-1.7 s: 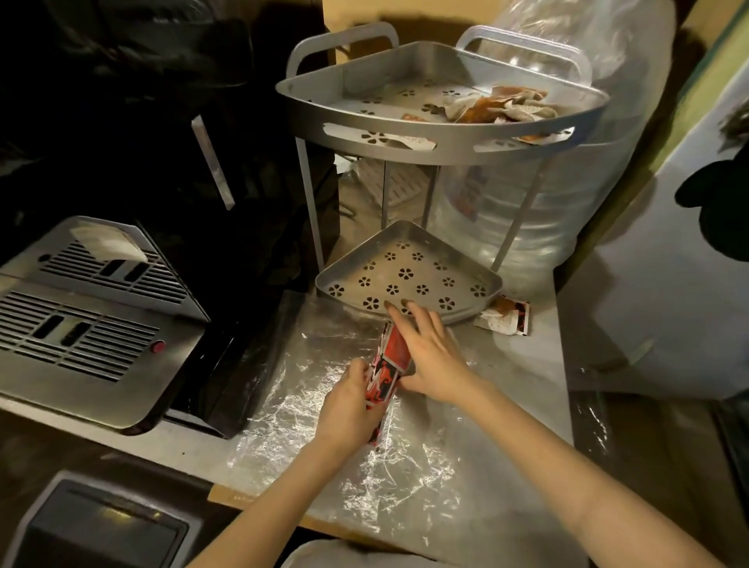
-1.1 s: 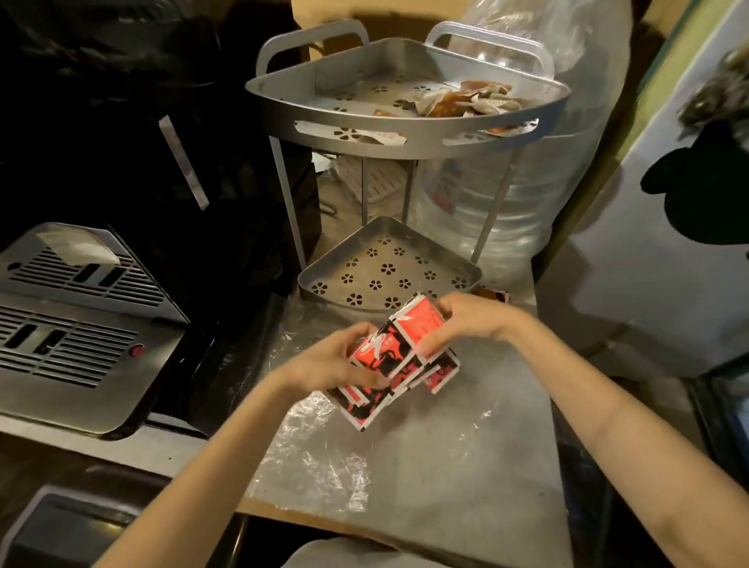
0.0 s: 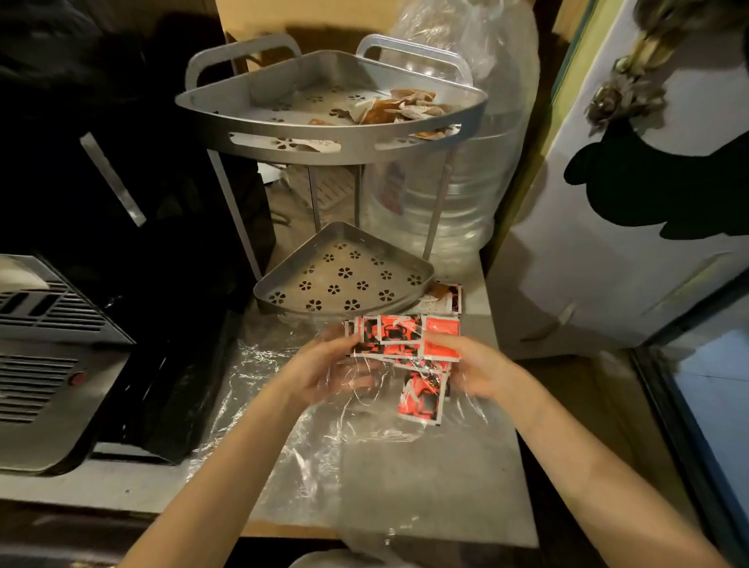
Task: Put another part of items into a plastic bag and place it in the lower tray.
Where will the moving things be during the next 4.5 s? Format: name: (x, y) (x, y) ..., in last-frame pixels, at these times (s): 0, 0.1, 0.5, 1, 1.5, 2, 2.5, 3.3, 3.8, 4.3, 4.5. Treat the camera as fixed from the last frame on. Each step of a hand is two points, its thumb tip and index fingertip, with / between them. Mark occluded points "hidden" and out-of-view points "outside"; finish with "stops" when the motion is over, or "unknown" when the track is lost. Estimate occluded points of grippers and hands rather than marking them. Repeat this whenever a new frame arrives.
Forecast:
bunch of red sachets: (407, 349) (404, 354) (397, 340) (394, 262) (381, 185) (373, 159) (378, 245) (364, 254) (358, 240) (374, 257) (364, 267)
clear plastic bag: (392, 416) (394, 422) (388, 407) (385, 317) (365, 249) (359, 199) (369, 245) (353, 240) (350, 224) (349, 236) (348, 237)
left hand: (363, 341)/(371, 339) (364, 350)/(369, 348) (352, 336)/(352, 318) (341, 255)/(337, 232) (324, 188)/(314, 130) (332, 170)/(318, 135) (340, 237)/(335, 214) (329, 212)/(331, 211) (303, 180)/(306, 177) (305, 255)/(308, 246) (301, 232)/(298, 226)
right hand: (417, 342)/(409, 343) (413, 353)/(401, 351) (410, 373)/(400, 341) (412, 309)/(402, 262) (393, 226)/(408, 190) (393, 189)/(421, 153) (395, 252)/(397, 202) (387, 232)/(382, 223) (389, 189)/(384, 177) (390, 210)/(389, 198) (395, 248)/(395, 223)

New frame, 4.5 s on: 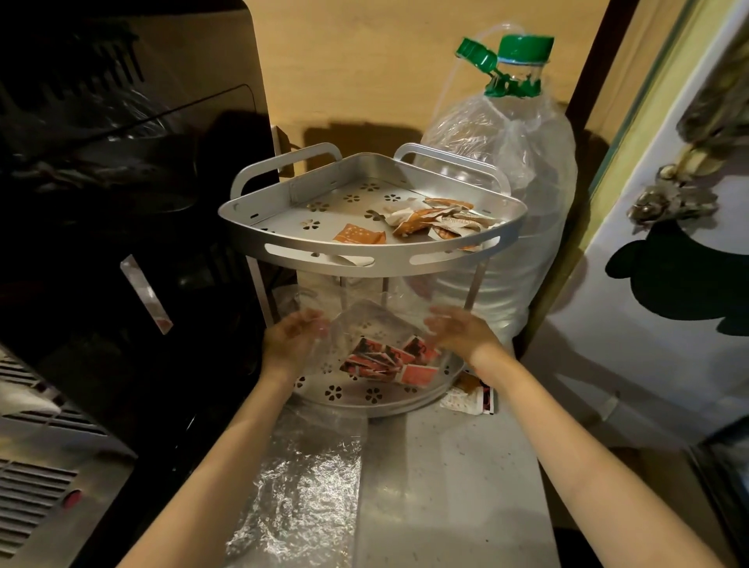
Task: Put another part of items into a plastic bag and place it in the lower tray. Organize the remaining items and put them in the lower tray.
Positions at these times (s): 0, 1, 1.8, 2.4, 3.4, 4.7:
bunch of red sachets: (390, 361) (383, 353) (387, 376) (384, 361) (381, 371) (381, 371)
clear plastic bag: (374, 328) (377, 312) (365, 339) (366, 323) (401, 294) (415, 461)
left hand: (326, 321)/(324, 315) (322, 305)/(320, 302) (314, 331)/(309, 323) (311, 344)/(313, 336) (310, 327)/(320, 321) (339, 489)/(334, 430)
right hand: (423, 341)/(424, 314) (440, 287)/(436, 284) (419, 363)/(411, 351) (425, 336)/(420, 325) (509, 327)/(509, 323) (534, 464)/(523, 447)

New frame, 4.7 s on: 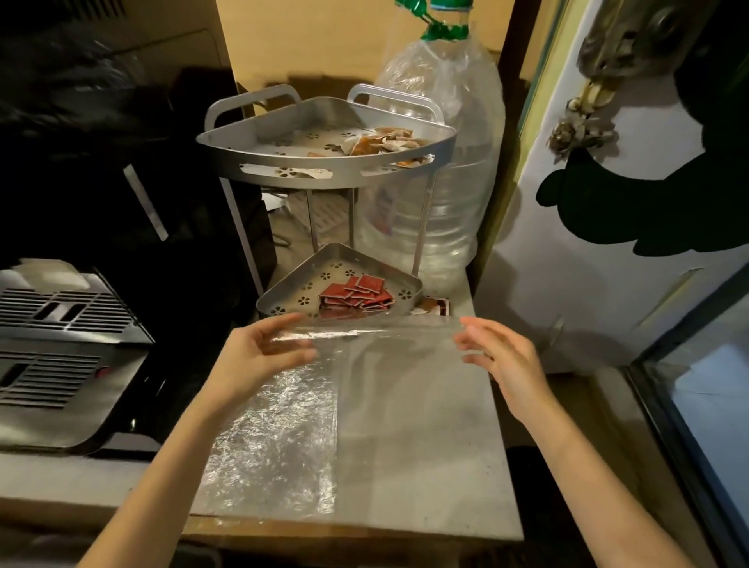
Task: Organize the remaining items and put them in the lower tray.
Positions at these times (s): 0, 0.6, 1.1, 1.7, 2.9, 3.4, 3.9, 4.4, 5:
clear plastic bag: (380, 345) (358, 317) (300, 378) (289, 418) (299, 349) stops
brown and white sachets: (426, 307) (426, 307) (426, 307) (426, 307) (431, 302) (429, 306) (429, 330) (416, 279) (337, 114)
left hand: (319, 354)/(311, 314) (280, 374)/(287, 351) (259, 378)/(253, 347) (295, 392)/(292, 361) (428, 333)/(432, 310) (430, 345)/(432, 318) (425, 342)/(434, 324) (408, 276)/(417, 265) (313, 90)/(319, 84)
right hand: (467, 328)/(459, 318) (422, 258)/(417, 254) (317, 308)/(313, 263) (295, 410)/(296, 364) (438, 314)/(435, 297) (435, 324)/(435, 307) (436, 341)/(434, 319) (416, 269)/(402, 250) (350, 93)/(326, 80)

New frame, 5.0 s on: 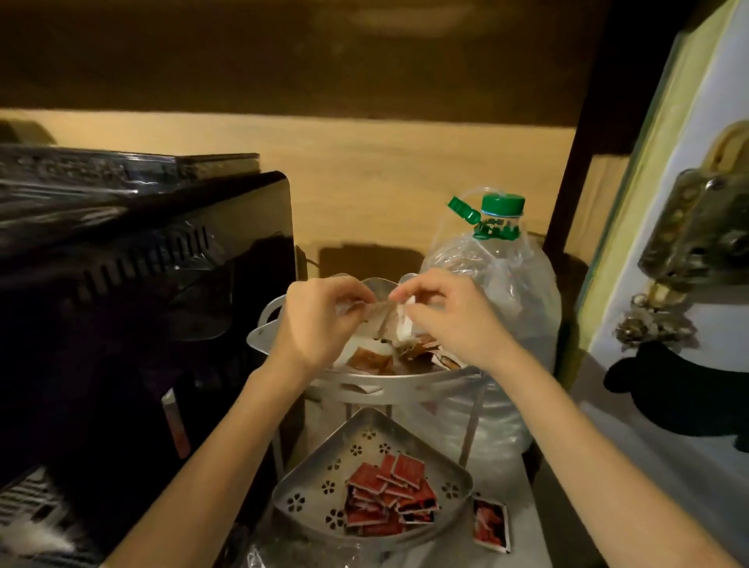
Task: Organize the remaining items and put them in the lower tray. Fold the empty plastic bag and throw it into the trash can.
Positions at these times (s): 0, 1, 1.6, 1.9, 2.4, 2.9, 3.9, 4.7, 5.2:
clear plastic bag: (304, 553) (304, 553) (304, 553) (304, 553) (304, 553) (304, 553) (304, 553) outside outside
brown and white sachets: (392, 321) (363, 338) stops
single red sachet: (490, 523) (490, 523) (490, 523) (492, 523) (500, 533) (382, 465) (333, 485) stops
left hand: (371, 301)/(377, 295) (550, 432)/(580, 411) outside/(498, 525) (502, 559)/(495, 528) (512, 557)/(506, 525) (393, 475)/(386, 457) (282, 567)/(275, 517) outside outside
right hand: (408, 305)/(386, 299) (544, 360)/(538, 341) (507, 507)/(502, 484) (505, 519)/(499, 497) (508, 537)/(498, 511) (395, 465)/(395, 449) (375, 561)/(377, 522) outside outside

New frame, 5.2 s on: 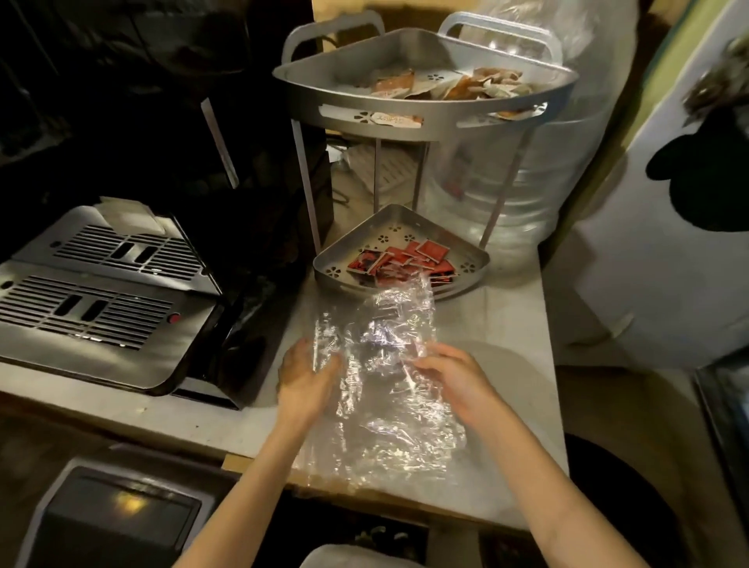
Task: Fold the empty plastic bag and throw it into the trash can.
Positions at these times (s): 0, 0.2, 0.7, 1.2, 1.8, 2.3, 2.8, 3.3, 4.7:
clear plastic bag: (384, 381) (406, 361) (425, 364) (443, 408) (434, 346) (385, 365) (217, 560) outside hidden
clear plastic bag: (372, 392) (397, 373) (421, 381) (431, 415) (429, 354) (387, 373) (218, 566) outside hidden
black trash can swing lid: (115, 521) (115, 521) (115, 521) (115, 521) (115, 521) (115, 521) (115, 521) (115, 521) (19, 558)
left hand: (343, 350)/(306, 332) (366, 339)/(362, 345) (374, 341)/(384, 325) (369, 338)/(396, 352) (409, 346)/(411, 340) (355, 377)/(361, 363) (181, 527)/(207, 505) outside outside
right hand: (409, 364)/(411, 347) (446, 349)/(437, 329) (475, 353)/(469, 340) (480, 350)/(483, 346) (515, 295)/(464, 336) (413, 369)/(405, 356) (256, 478)/(256, 477) outside/(77, 562) outside/(123, 557)

